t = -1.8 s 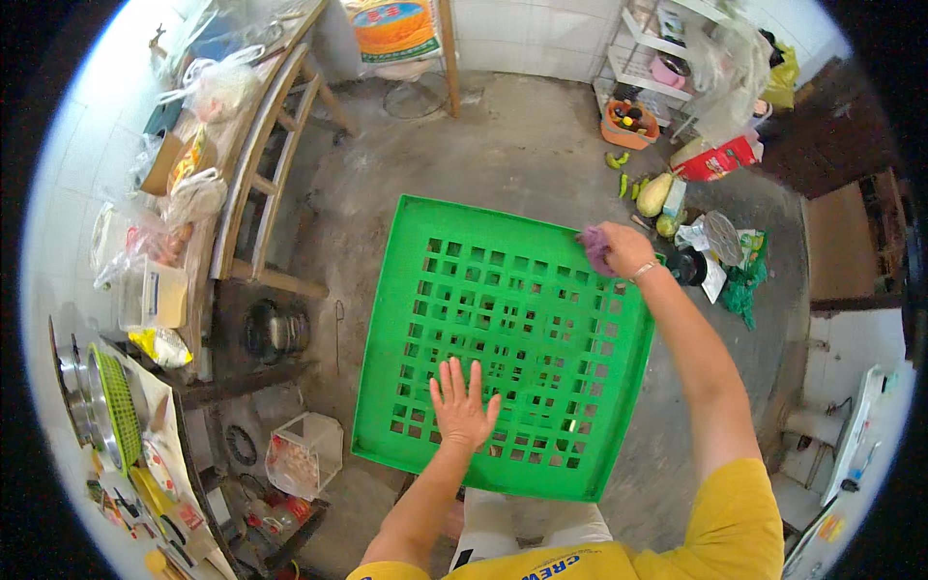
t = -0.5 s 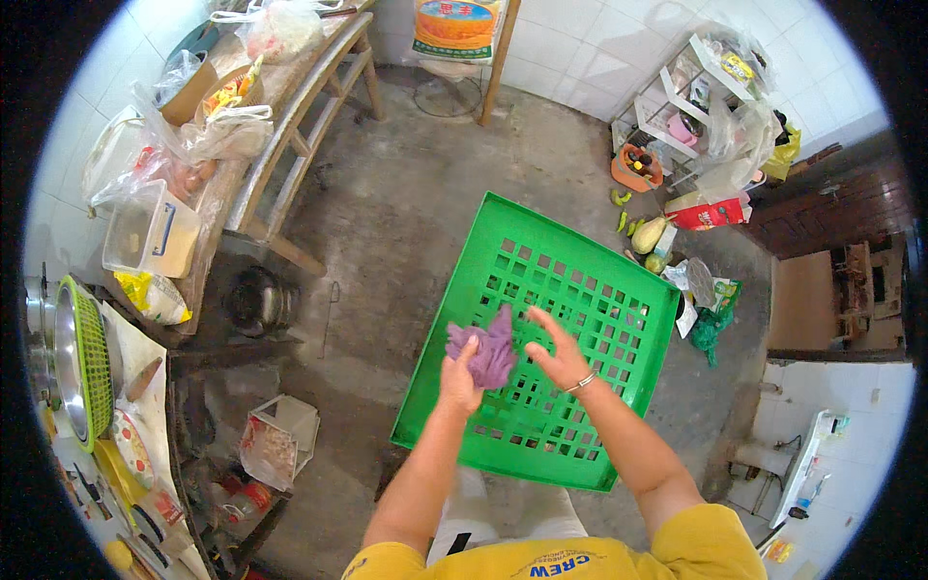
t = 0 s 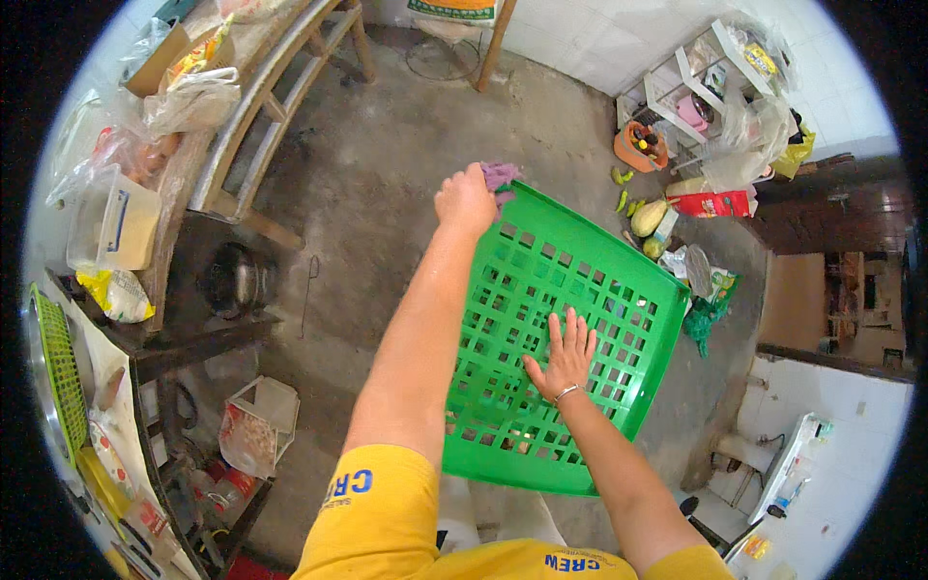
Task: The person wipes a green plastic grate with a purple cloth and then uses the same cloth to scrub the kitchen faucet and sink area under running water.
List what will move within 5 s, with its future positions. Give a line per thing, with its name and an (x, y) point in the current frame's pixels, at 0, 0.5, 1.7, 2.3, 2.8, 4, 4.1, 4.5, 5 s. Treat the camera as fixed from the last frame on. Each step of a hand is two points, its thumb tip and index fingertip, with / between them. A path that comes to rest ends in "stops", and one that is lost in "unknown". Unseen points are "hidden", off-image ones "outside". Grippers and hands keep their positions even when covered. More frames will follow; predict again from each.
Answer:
purple cloth: (497, 180) (408, 347) (534, 448) (607, 432) (580, 426) (468, 442) (468, 442) (468, 442) (484, 434)
green plastic grate rack: (551, 342) (551, 342) (551, 342) (551, 342) (551, 342) (435, 373) (430, 366) (433, 376) (465, 362)
left hand: (488, 186)/(475, 175) (405, 368)/(393, 356) (555, 459)/(546, 457) (579, 447)/(578, 431) (520, 439)/(487, 416) (391, 486)/(388, 473) (385, 482)/(383, 470) (385, 487)/(364, 478) (481, 474)/(483, 461)
right hand: (528, 358)/(556, 317) (528, 351)/(557, 311) (607, 397)/(634, 377) (655, 450)/(651, 444) (650, 435)/(650, 411) (515, 500)/(526, 472) (513, 499)/(525, 471) (513, 493)/(529, 466) (571, 494)/(573, 480)

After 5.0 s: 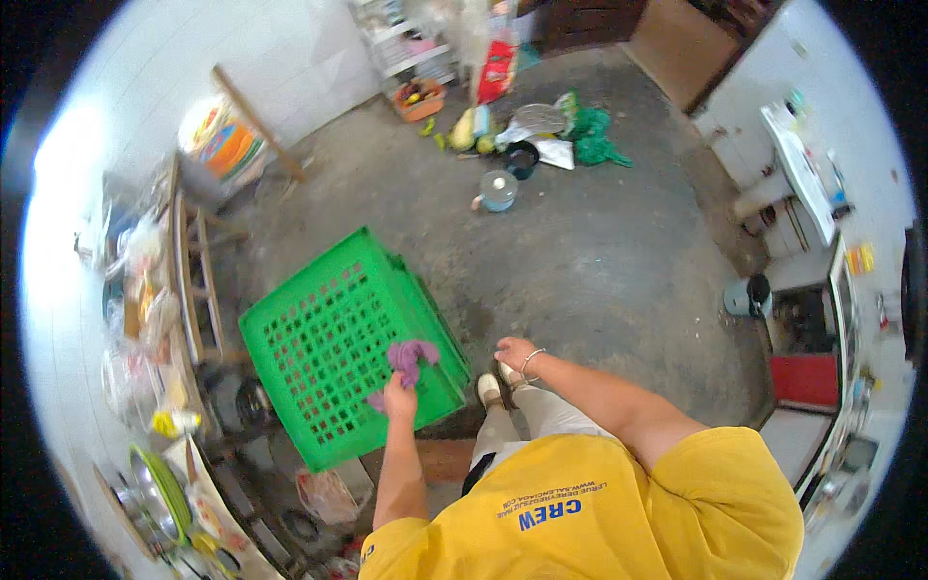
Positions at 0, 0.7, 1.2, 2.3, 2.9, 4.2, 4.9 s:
purple cloth: (407, 361) (678, 248) (746, 272) (854, 325) (848, 304) (835, 298) (825, 309)
left hand: (409, 386)/(402, 375) (684, 242)/(685, 250) (758, 258)/(757, 262) (865, 295)/(863, 299) (855, 286)/(854, 287) (852, 289)/(852, 289) (830, 296)/(830, 302)
right hand: (495, 355)/(500, 345) (712, 250)/(695, 248) (771, 280)/(766, 285) (865, 357)/(864, 353) (856, 325)/(855, 328) (838, 307)/(835, 306) (842, 306)/(840, 307)

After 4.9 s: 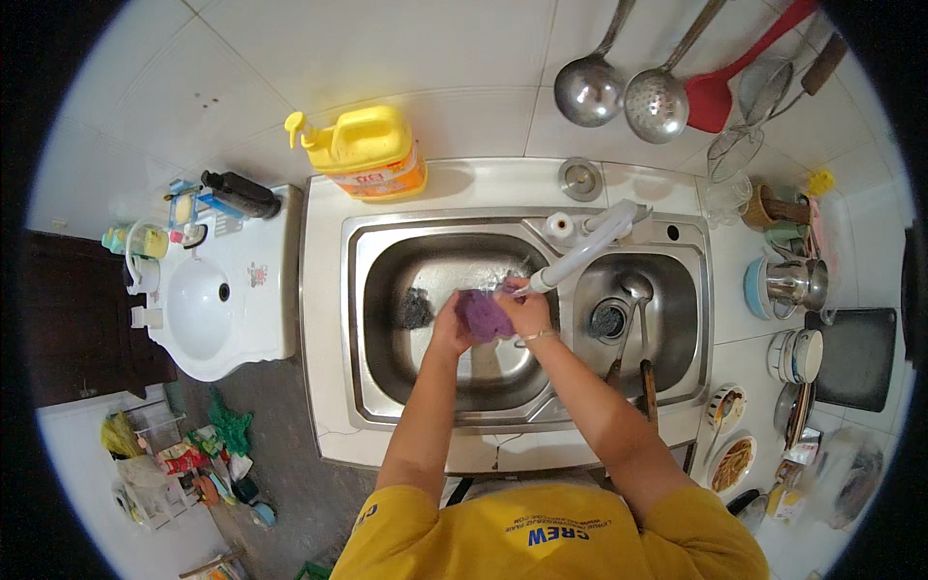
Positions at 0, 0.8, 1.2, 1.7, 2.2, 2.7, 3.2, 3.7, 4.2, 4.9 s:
purple cloth: (486, 315) (498, 313) (481, 317) (501, 308) (508, 304) (442, 316) (384, 314) (370, 297) (404, 296) (423, 272)
yellow dish soap jug: (368, 154) (368, 154) (368, 154) (368, 154) (368, 154) (368, 154) (374, 155) (417, 150) (452, 148) (460, 147)
left hand: (463, 293)/(480, 291) (475, 292)/(486, 283) (476, 298)/(491, 298) (497, 280)/(522, 287) (487, 279)/(511, 281) (419, 299)/(434, 291) (352, 302)/(373, 283) (342, 291)/(357, 272) (375, 285)/(393, 271) (393, 268)/(412, 249)
right hand: (496, 297)/(507, 281) (495, 292)/(503, 292) (469, 340)/(478, 326) (494, 297)/(501, 285) (555, 242)/(559, 206) (469, 262)/(469, 251) (306, 113)/(307, 145) (323, 168)/(324, 185) (397, 104)/(398, 127) (409, 205)/(398, 218)

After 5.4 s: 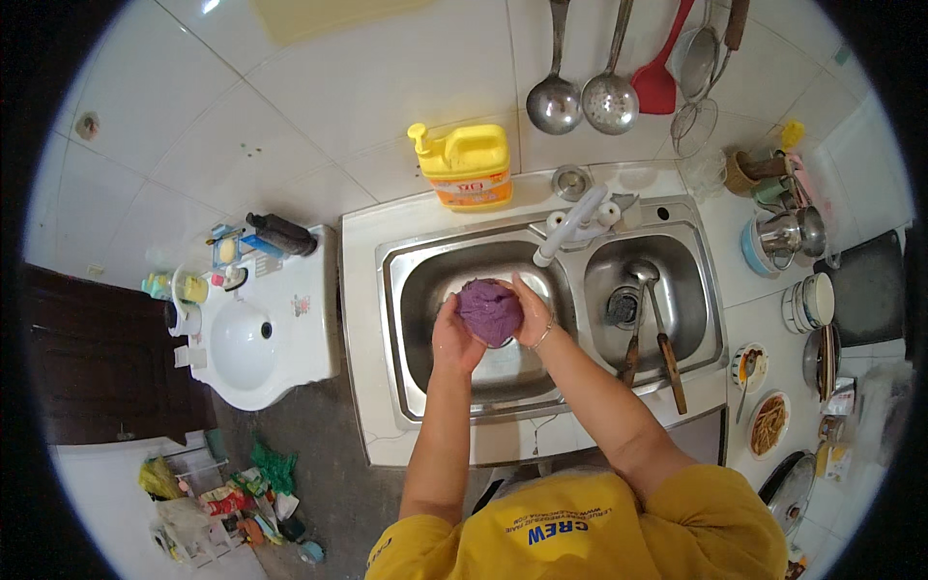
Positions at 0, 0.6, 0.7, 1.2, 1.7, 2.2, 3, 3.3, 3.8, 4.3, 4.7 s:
purple cloth: (490, 310) (472, 332) (489, 324) (511, 309) (513, 310) (492, 323) (485, 323) (501, 325) (525, 323) (502, 321) (490, 322)
left hand: (453, 296)/(476, 284) (456, 315)/(466, 307) (481, 313)/(495, 301) (509, 313)/(518, 303) (503, 313)/(509, 303) (482, 312)/(494, 306) (463, 311)/(475, 301) (502, 321)/(504, 309) (463, 329)/(448, 320) (485, 311)/(496, 308) (471, 314)/(480, 306)
right hand: (516, 278)/(495, 284) (462, 355)/(477, 353) (483, 319)/(486, 306) (503, 289)/(511, 283) (518, 299)/(516, 280) (493, 336)/(491, 318) (487, 331)/(486, 304) (490, 297)/(497, 296) (537, 288)/(531, 294) (504, 321)/(507, 308) (484, 333)/(478, 315)

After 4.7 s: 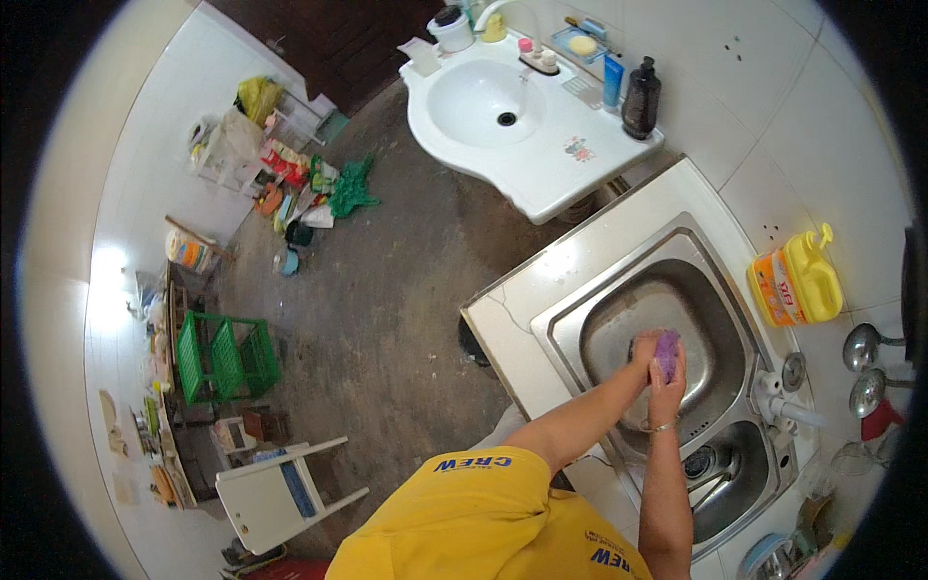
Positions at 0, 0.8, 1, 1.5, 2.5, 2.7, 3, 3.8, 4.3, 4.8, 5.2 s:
purple cloth: (666, 354) (687, 364) (664, 373) (676, 378) (666, 362) (670, 373) (666, 366) (680, 362) (673, 368) (674, 376) (655, 361)
left hand: (658, 328)/(668, 333) (680, 340)/(681, 337) (673, 348)/(677, 352) (689, 344)/(694, 357) (666, 342)/(675, 359) (676, 340)/(671, 352) (677, 338)/(678, 355) (680, 344)/(687, 355) (676, 366)/(679, 371) (683, 352)/(689, 355) (624, 331)/(635, 341)
right hand: (663, 359)/(675, 344) (714, 369)/(709, 358) (675, 362)/(683, 362) (703, 348)/(701, 350) (632, 362)/(640, 360) (695, 358)/(687, 366) (675, 356)/(677, 364) (698, 371)/(692, 360) (665, 354)/(667, 363) (701, 356)/(698, 358) (692, 375)/(689, 369)

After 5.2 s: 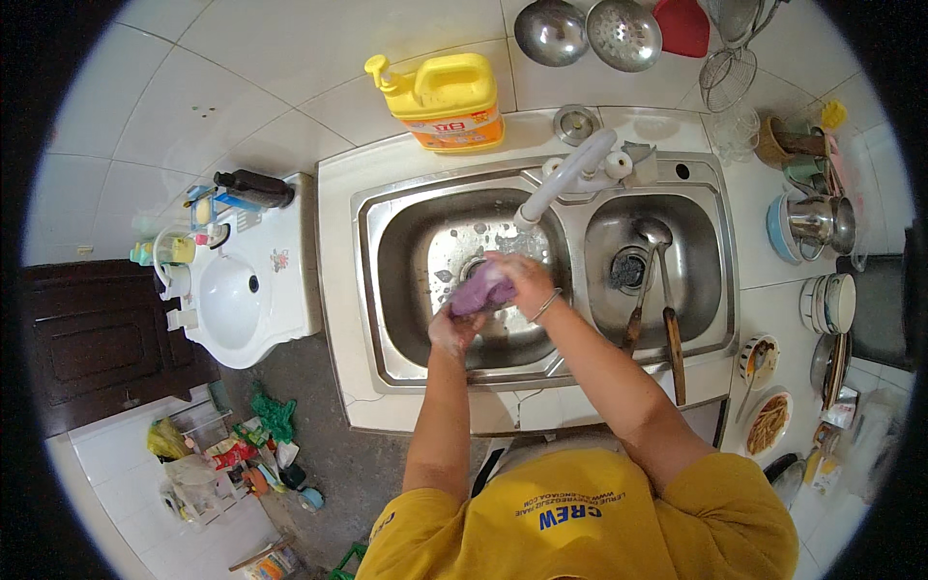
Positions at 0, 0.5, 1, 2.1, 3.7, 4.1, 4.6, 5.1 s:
purple cloth: (480, 290) (494, 292) (468, 273) (466, 287) (552, 297) (461, 239) (401, 245) (503, 344)
left hand: (447, 300)/(465, 291) (466, 266)/(486, 260) (442, 258)/(471, 246) (465, 279)/(479, 269) (437, 299)/(437, 290) (430, 309)/(432, 297) (386, 286)/(392, 272) (417, 282)/(423, 274)
right hand: (498, 269)/(492, 269) (489, 266)/(495, 269) (464, 276)/(471, 267) (463, 279)/(463, 250) (535, 329)/(544, 321) (469, 252)/(471, 232) (388, 249)/(399, 238) (508, 364)/(514, 362)

